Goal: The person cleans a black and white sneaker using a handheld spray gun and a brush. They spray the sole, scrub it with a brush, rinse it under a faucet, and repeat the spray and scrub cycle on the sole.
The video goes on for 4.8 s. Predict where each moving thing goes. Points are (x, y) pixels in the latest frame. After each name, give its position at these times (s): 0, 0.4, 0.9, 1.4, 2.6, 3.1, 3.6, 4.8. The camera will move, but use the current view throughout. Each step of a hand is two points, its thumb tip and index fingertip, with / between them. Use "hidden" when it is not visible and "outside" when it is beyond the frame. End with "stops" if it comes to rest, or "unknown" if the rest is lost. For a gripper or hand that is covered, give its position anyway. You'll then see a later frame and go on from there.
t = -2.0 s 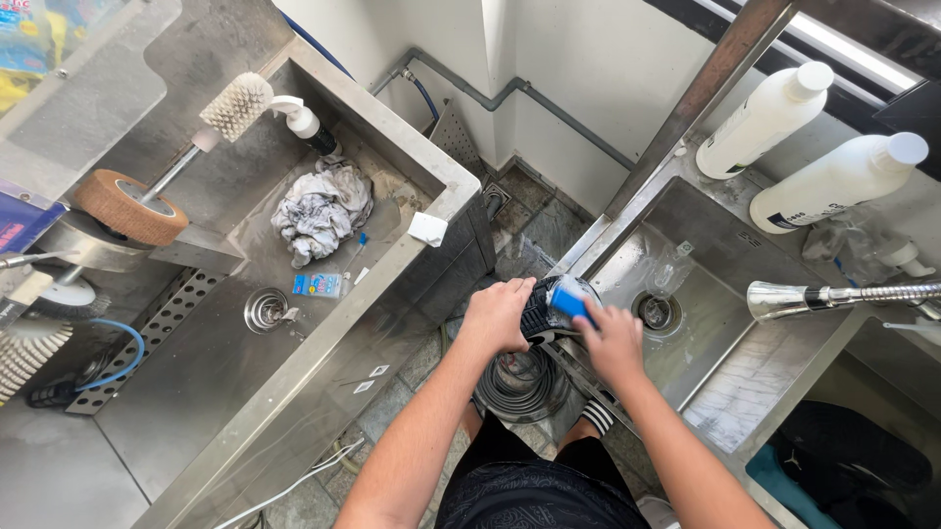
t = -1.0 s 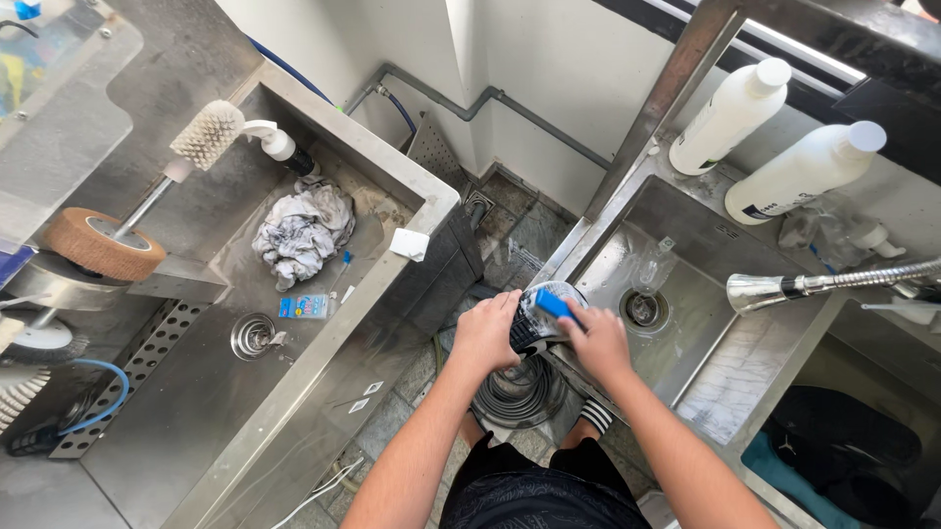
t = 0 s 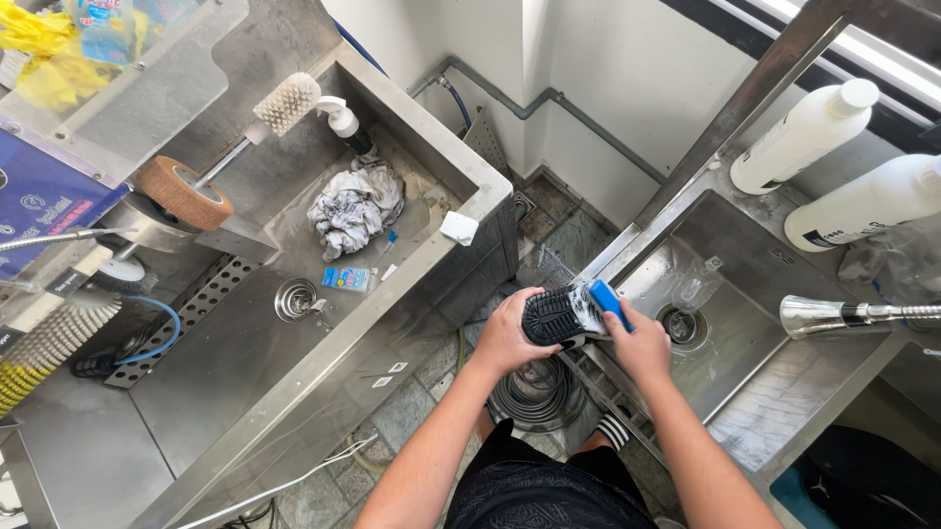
blue scrub brush: (607, 301) (606, 300) (558, 305) (584, 319) (599, 296) (589, 292) (577, 299) (594, 313)
right hand: (608, 316)/(624, 301) (597, 315)/(609, 294) (573, 323)/(576, 294) (592, 333)/(595, 306) (599, 318)/(604, 293) (589, 309)/(593, 283) (579, 319)/(581, 291) (600, 332)/(607, 306)

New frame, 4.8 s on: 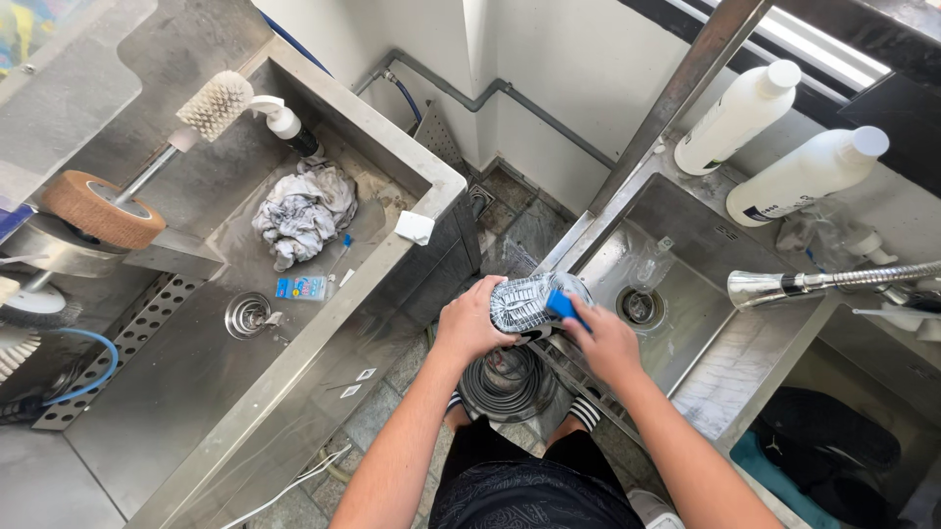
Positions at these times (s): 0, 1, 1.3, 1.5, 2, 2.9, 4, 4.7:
black and white sneaker: (529, 306) (545, 303) (547, 302) (554, 304) (548, 312) (558, 311) stops
blue scrub brush: (563, 307) (569, 314) (579, 278) (603, 296) (571, 291) (592, 288) (560, 301) (602, 304)
left hand: (517, 343)/(504, 281) (524, 333)/(521, 288) (530, 335)/(519, 286) (534, 340)/(518, 288) (543, 347)/(525, 295) stops
right hand: (570, 325)/(575, 299) (573, 329)/(569, 299) (578, 290)/(589, 273) (595, 303)/(609, 293) (572, 299)/(580, 295) (589, 299)/(597, 301) (571, 317)/(579, 287) (597, 316)/(615, 309)

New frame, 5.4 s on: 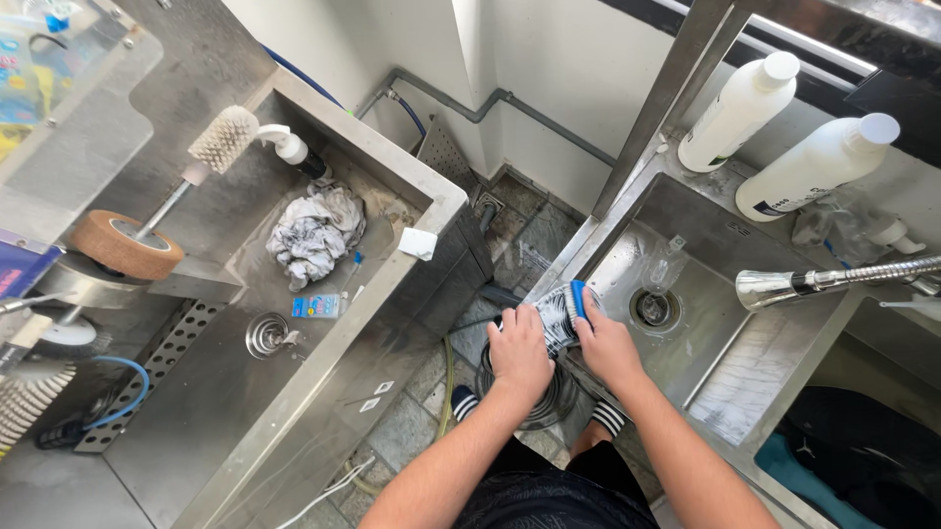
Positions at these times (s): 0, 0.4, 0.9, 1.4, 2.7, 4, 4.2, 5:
black and white sneaker: (554, 320) (549, 313) (546, 323) (540, 326) (515, 330) (532, 314) (529, 323) (530, 323)
blue scrub brush: (578, 300) (580, 293) (561, 295) (544, 304) (528, 304) (535, 336) (557, 303) (558, 313)
left hand: (546, 362)/(529, 315) (526, 348)/(519, 291) (526, 347)/(523, 295) (526, 349)/(520, 295) (522, 359)/(502, 304) (524, 355)/(509, 302) stops
right hand: (580, 323)/(587, 291) (583, 308)/(580, 273) (567, 312)/(568, 286) (555, 319)/(552, 293) (535, 318)/(533, 290) (546, 353)/(539, 322) (561, 316)/(564, 291) (565, 326)/(568, 301)

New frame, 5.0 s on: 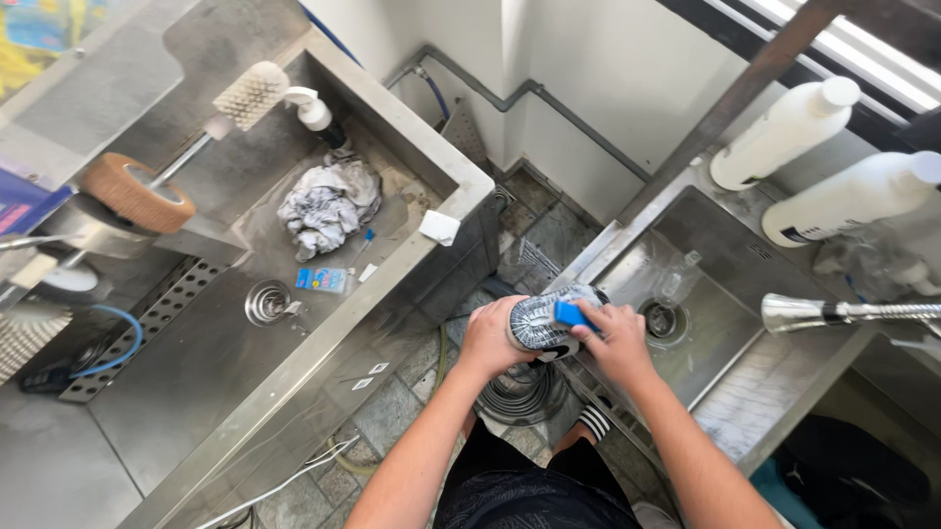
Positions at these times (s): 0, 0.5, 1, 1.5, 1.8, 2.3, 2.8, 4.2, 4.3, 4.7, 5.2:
black and white sneaker: (547, 322) (554, 316) (562, 316) (567, 320) (630, 318) (716, 308) (721, 289) (669, 295) (674, 293) (684, 298) (644, 316)
blue scrub brush: (573, 314) (611, 308) (679, 374) (677, 376) (710, 385) stops
left hand: (540, 353)/(529, 299) (536, 354)/(525, 291) (540, 350)/(520, 285) (542, 355)/(534, 296) (603, 353)/(592, 290) (698, 348)/(680, 287) (711, 322)/(703, 268) (637, 340)/(635, 282) (640, 342)/(636, 282) (654, 345)/(631, 284) (617, 365)/(588, 304)
right hand: (579, 329)/(583, 303) (603, 324)/(611, 304) (675, 387)/(675, 364) (665, 394)/(663, 372) (773, 347)/(782, 337) (904, 314)/outside (800, 344)/(813, 331) (930, 308)/(918, 303) (927, 320)/(917, 321) (940, 306)/outside (719, 356)/(726, 349)

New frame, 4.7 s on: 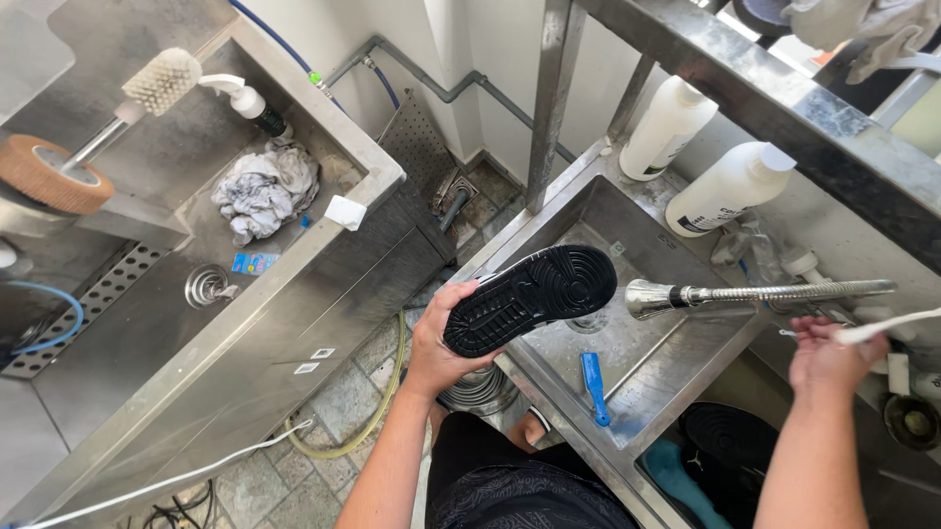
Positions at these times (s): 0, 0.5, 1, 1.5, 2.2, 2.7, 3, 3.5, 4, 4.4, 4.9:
black and white sneaker: (528, 300) (499, 317) (451, 325) (385, 352) (85, 471) (0, 514) outside outside outside outside outside
blue scrub brush: (594, 386) (594, 386) (586, 366) (592, 364) (592, 364) hidden hidden hidden hidden hidden hidden
left hand: (501, 345)/(474, 285) (474, 363)/(442, 303) (428, 364)/(402, 310) (343, 408)/(298, 353) outside outside outside outside outside outside outside
right hand: (824, 318)/(881, 325) (625, 360)/(635, 353) (580, 375)/(598, 370) (473, 326)/(471, 300) (177, 397)/(172, 374) (85, 427)/(79, 422) (65, 434)/(49, 416) (21, 432)/(19, 416) (54, 423)/(58, 411) (61, 440)/(79, 427) (33, 455)/(49, 440)

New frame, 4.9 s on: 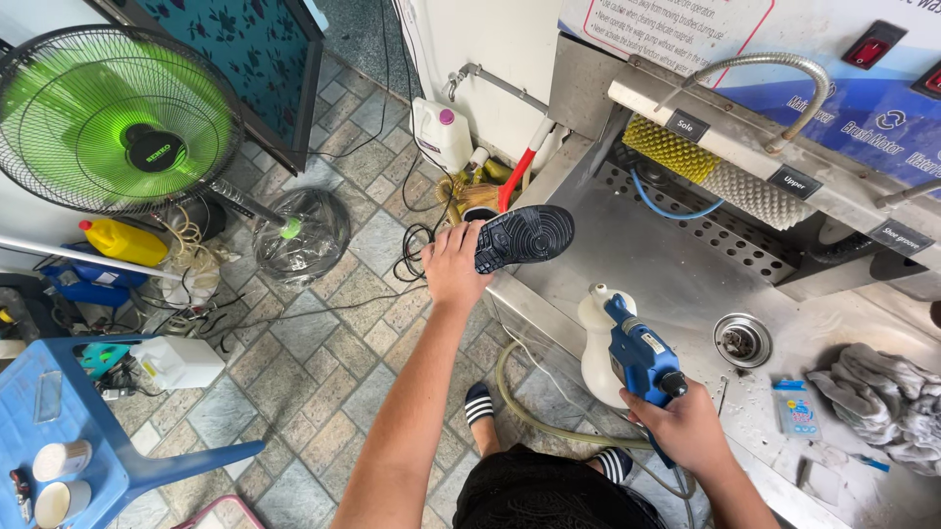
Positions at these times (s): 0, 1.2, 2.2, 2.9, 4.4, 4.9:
blue spray gun with white bottle: (634, 356) (616, 352) (623, 350) (622, 345) stops
right hand: (626, 397)/(634, 393) (614, 394)/(624, 388) (622, 391)/(636, 388) (617, 383)/(627, 380) (622, 378)/(635, 376) (617, 380)/(627, 372)

